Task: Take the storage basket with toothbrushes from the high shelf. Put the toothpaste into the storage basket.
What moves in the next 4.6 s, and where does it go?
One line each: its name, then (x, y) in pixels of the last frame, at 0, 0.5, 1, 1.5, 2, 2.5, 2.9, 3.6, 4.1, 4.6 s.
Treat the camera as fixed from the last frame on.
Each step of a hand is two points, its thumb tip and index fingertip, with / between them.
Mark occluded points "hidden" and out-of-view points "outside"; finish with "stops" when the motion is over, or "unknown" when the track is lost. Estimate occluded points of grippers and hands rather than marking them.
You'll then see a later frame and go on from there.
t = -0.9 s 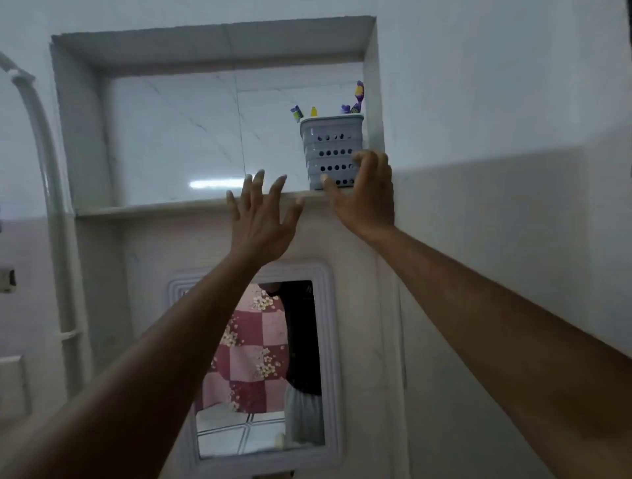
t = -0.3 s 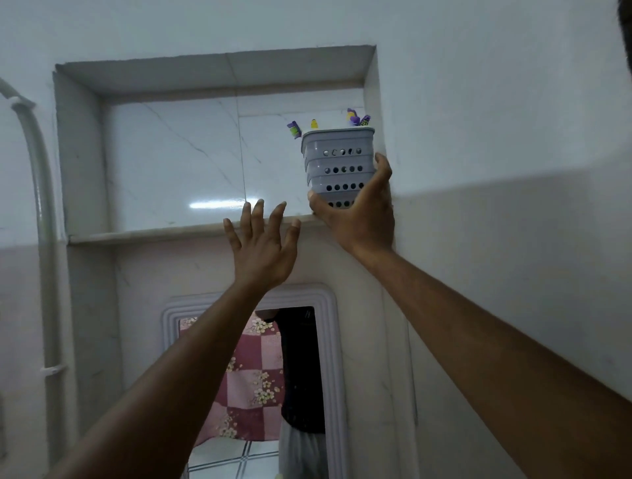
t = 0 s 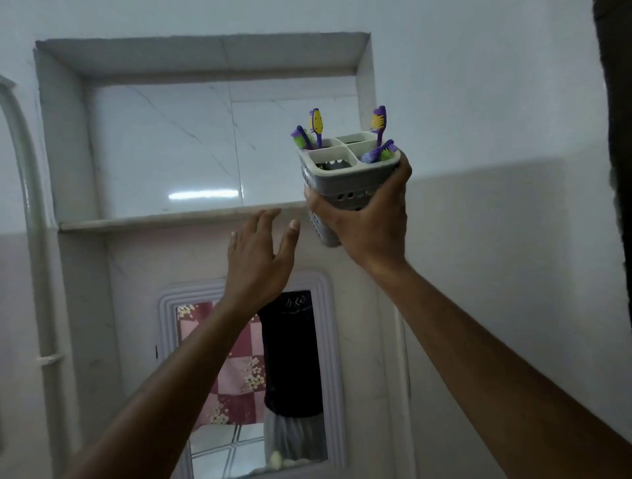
gray toothbrush basket: (350, 188) outside outside outside outside outside outside outside outside outside
left hand: (293, 223)/(278, 206) outside/(284, 467) outside outside outside outside outside outside outside outside
right hand: (310, 191)/(389, 150) outside/(382, 443) outside outside outside outside outside outside outside outside

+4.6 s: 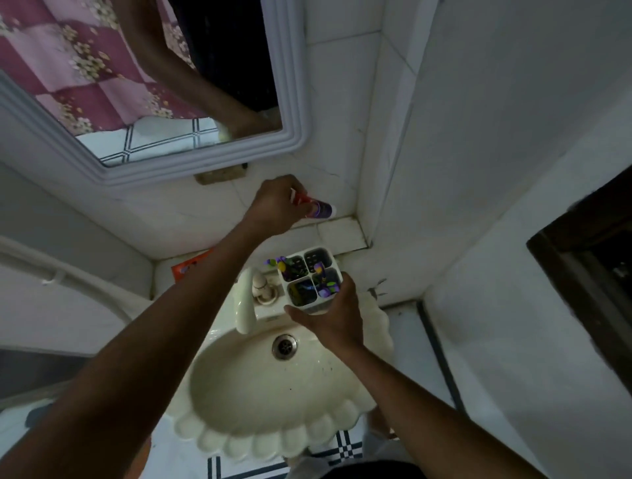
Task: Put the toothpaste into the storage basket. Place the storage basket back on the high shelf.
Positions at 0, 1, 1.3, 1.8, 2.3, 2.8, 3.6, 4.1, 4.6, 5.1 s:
gray toothbrush basket: (310, 279) (306, 273) (303, 271) (300, 270) (302, 271) (306, 271) (308, 269) (322, 130) hidden hidden
red and purple tube with white cap: (312, 206) (297, 260) (281, 255) (277, 252) (289, 253) (295, 252) (298, 251) (266, 5) hidden hidden
orange-red toothpaste tube: (192, 265) (192, 265) (209, 256) (202, 242) (272, 258) (288, 267) (288, 260) (262, 26) hidden hidden
left hand: (309, 207)/(299, 197) (210, 259)/(215, 256) (208, 264)/(201, 249) (205, 240)/(199, 232) (256, 245)/(265, 239) (279, 256)/(286, 253) (232, 247)/(242, 241) (167, 117)/(143, 68) unknown
right hand: (283, 308)/(337, 274) (276, 300)/(324, 263) (272, 298)/(314, 263) (266, 293)/(315, 259) (268, 294)/(321, 254) (270, 293)/(320, 255) (280, 293)/(323, 243) (250, 119)/(377, 45) unknown

